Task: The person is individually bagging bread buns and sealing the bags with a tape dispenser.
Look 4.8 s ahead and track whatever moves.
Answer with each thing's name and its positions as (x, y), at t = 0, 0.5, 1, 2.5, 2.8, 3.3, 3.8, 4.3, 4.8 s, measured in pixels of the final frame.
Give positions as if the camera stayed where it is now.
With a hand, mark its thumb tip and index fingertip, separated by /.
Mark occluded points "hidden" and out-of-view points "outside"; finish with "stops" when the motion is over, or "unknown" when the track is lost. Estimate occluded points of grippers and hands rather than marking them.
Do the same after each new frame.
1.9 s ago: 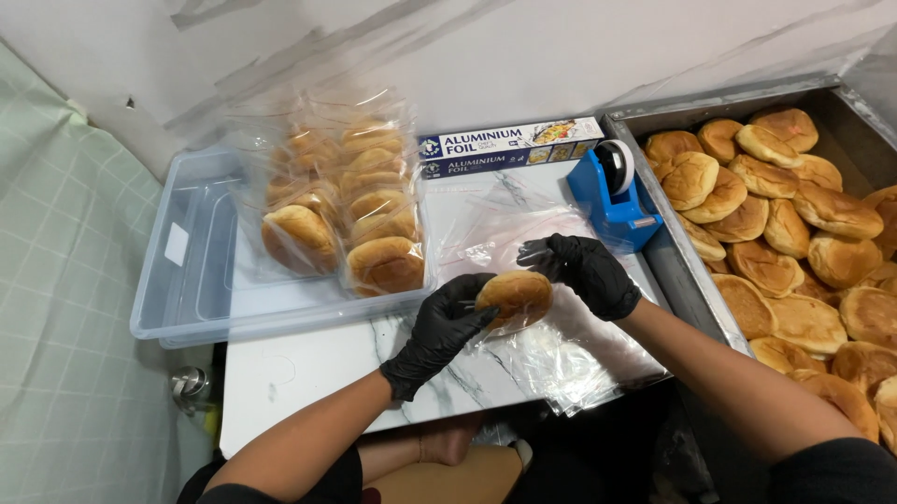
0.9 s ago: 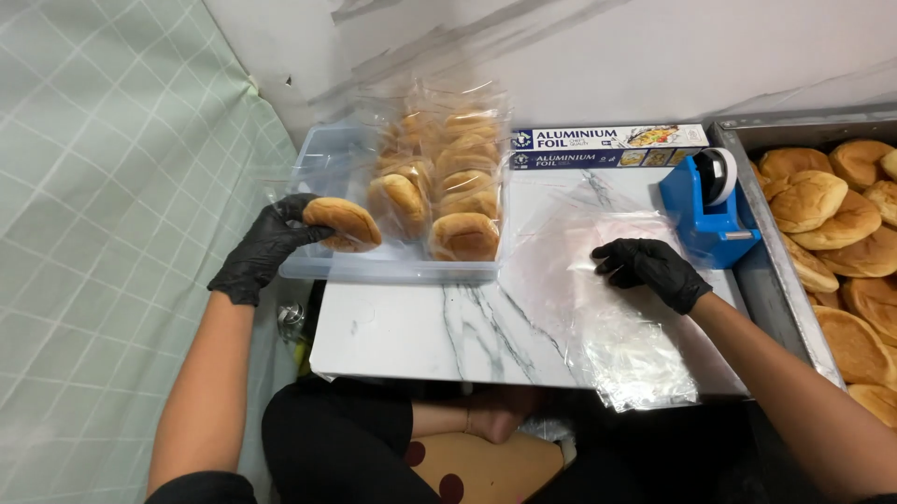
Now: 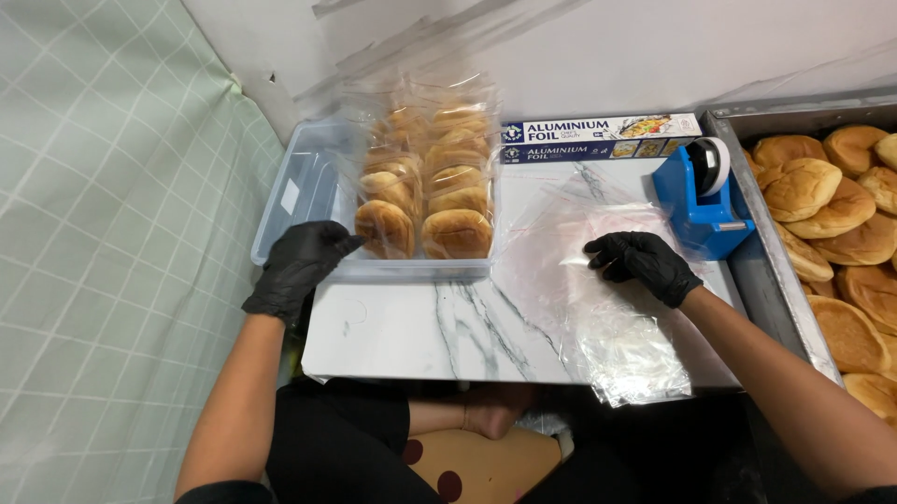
clear plastic bag: (614, 284) (614, 284) (618, 282) (592, 264) (595, 262) (554, 225) (553, 256) (573, 247) (568, 254)
left hand: (365, 241)/(351, 238) (407, 244)/(402, 234) (486, 295)/(494, 278) (542, 242)/(570, 228) (586, 301)/(585, 266) (567, 272)/(555, 248) (582, 334)/(587, 282) (581, 297)/(571, 272) (586, 293)/(574, 230)
right hand: (608, 235)/(590, 244) (609, 233)/(591, 244) (646, 213)/(631, 210) (621, 232)/(629, 215) (633, 227)/(640, 208) (570, 287)/(588, 219) (552, 313)/(578, 223) (567, 326)/(563, 256) (582, 271)/(568, 252)

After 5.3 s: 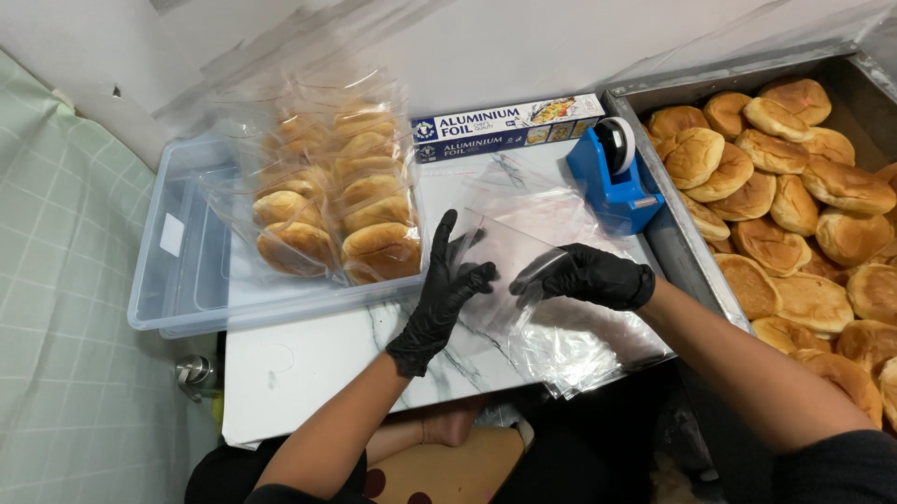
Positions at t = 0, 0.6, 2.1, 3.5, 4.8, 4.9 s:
clear plastic bag: (505, 269) (506, 274) (518, 280) (522, 282) (528, 291) (528, 290)
left hand: (494, 268)/(454, 214) (513, 286)/(476, 223) (500, 276)/(490, 240) (493, 267)/(496, 253) (507, 284)/(498, 265) (502, 276)/(492, 258)
right hand: (529, 290)/(511, 271) (537, 269)/(530, 235) (536, 245)/(533, 234) (545, 235)/(541, 223) (537, 246)/(537, 242) (548, 227)/(547, 229)

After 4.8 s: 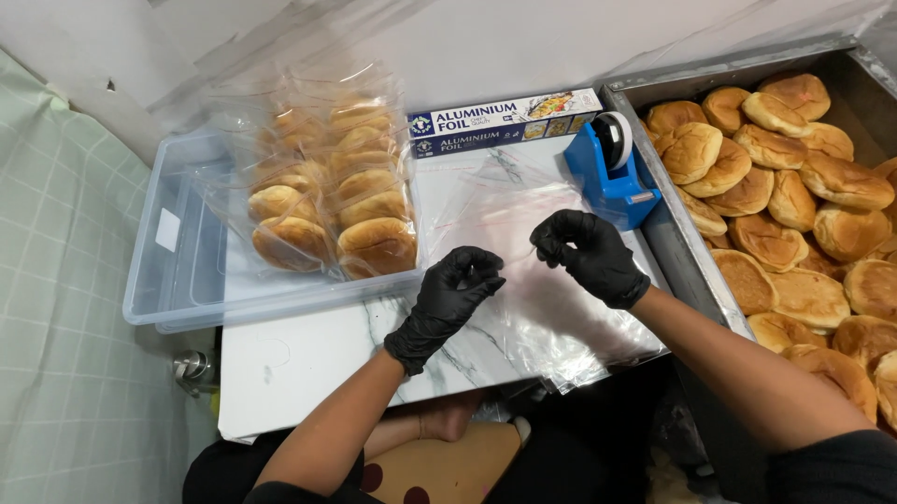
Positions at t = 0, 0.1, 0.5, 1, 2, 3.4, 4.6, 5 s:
clear plastic bag: (524, 287) (525, 286) (523, 282) (524, 287) (526, 288) (531, 308) (526, 302) (522, 304)
round golden bun: (887, 179) (887, 179) (887, 179) (887, 179) (887, 179) (887, 179) outside outside
left hand: (503, 280)/(495, 261) (498, 272)/(489, 254) (478, 254)/(478, 255) (488, 262)/(481, 261) (494, 275)/(490, 278) (485, 271)/(494, 266) (480, 264)/(490, 260) (481, 262)/(488, 259)
right hand: (533, 242)/(533, 238) (544, 223)/(543, 225) (545, 217)/(547, 213) (546, 220)/(546, 221) (552, 234)/(550, 237) (670, 206)/(665, 194) outside outside

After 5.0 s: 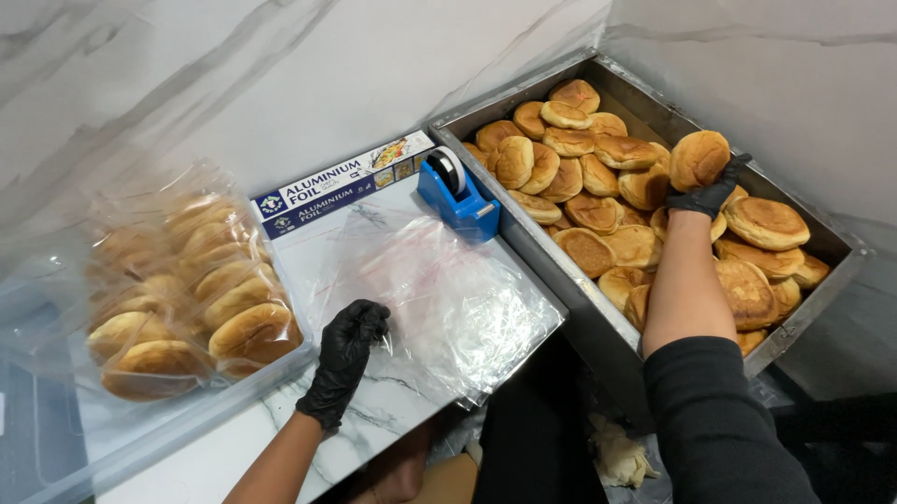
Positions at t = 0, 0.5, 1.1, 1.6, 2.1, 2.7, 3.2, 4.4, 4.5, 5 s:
clear plastic bag: (425, 336) (423, 335) (437, 335) (430, 381) (433, 353) (421, 349) (421, 350) (414, 339) (412, 344) (401, 354)
round golden bun: (699, 160) (581, 111) (442, 229) (402, 268) (401, 278) (383, 323) (403, 339) (401, 343) (400, 351) (392, 372)
left hand: (374, 312)/(380, 307) (375, 309)/(384, 303) (384, 317)/(395, 320) (394, 316)/(395, 310) (382, 306)/(383, 303) (377, 300)/(372, 299) (372, 300)/(368, 301) (364, 303)/(368, 307) stops
right hand: (740, 153)/(715, 139) (606, 77)/(586, 75) (446, 204)/(440, 192) (418, 260)/(410, 216) (422, 256)/(422, 235) (411, 290)/(381, 279) (407, 325)/(385, 295) (402, 285)/(404, 289) (393, 289)/(396, 295) (392, 314)/(394, 310)

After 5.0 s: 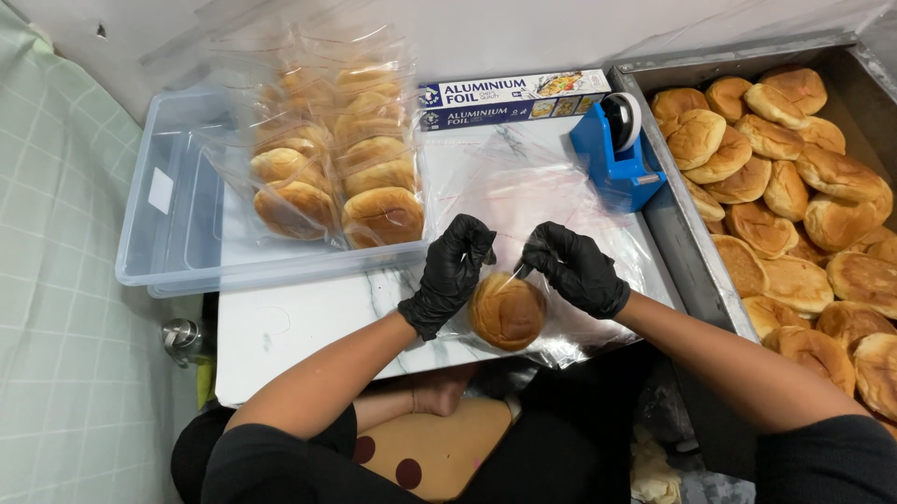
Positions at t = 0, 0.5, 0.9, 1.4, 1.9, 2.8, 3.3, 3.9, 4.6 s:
clear plastic bag: (509, 297) (503, 296) (518, 281) (520, 280) (508, 257) (499, 252) (556, 207) (554, 209) (526, 211)
round golden bun: (507, 311) (498, 312) (517, 291) (513, 300) (498, 275) (493, 265) (543, 223) (546, 226) (517, 235)
left hand: (491, 232)/(490, 243) (487, 237)/(487, 236) (502, 238)/(488, 210) (499, 247)/(492, 223) (476, 229)/(473, 207) (455, 215)/(441, 194) (474, 217)/(457, 184) (511, 252)/(505, 229) (513, 252)/(499, 220)
right hand: (517, 254)/(520, 251) (519, 252)/(518, 261) (535, 237)/(535, 238) (573, 218)/(539, 192) (559, 231)/(549, 193) (492, 277)/(489, 236) (555, 223)/(562, 182) (552, 226)/(564, 177) (581, 192)/(579, 193)

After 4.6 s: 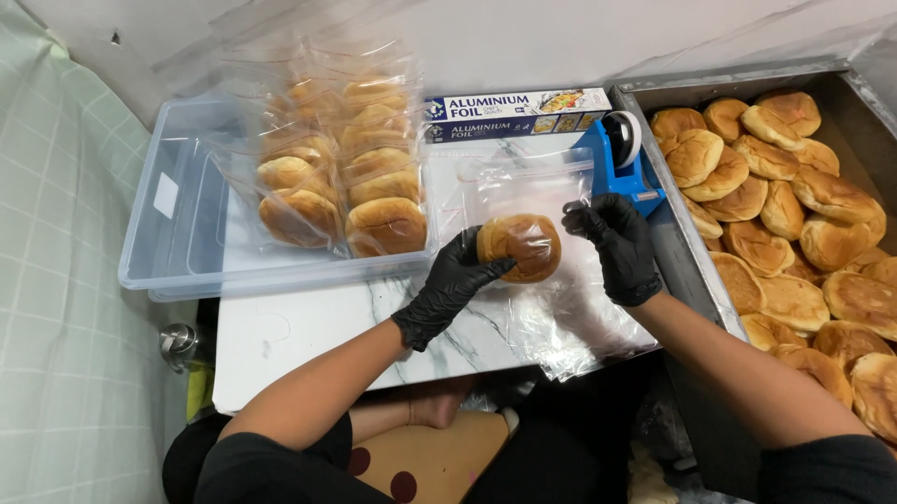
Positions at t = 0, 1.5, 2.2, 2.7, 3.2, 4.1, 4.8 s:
clear plastic bag: (530, 224) (523, 240) (511, 227) (516, 234) (361, 249) (301, 230) (323, 225)
round golden bun: (520, 248) (522, 253) (512, 248) (515, 253) (350, 253) (303, 242) (326, 237)
left hand: (517, 264)/(503, 232) (489, 237)/(475, 209) (499, 248)/(484, 212) (509, 258)/(496, 221) (341, 275)/(333, 219) (279, 257)/(257, 234) (245, 222)/(240, 198)
right hand: (584, 207)/(581, 208) (531, 261)/(526, 240) (535, 272)/(528, 250) (535, 282)/(538, 273) (537, 272)/(528, 256) (546, 257)/(528, 253) (550, 257)/(531, 251)

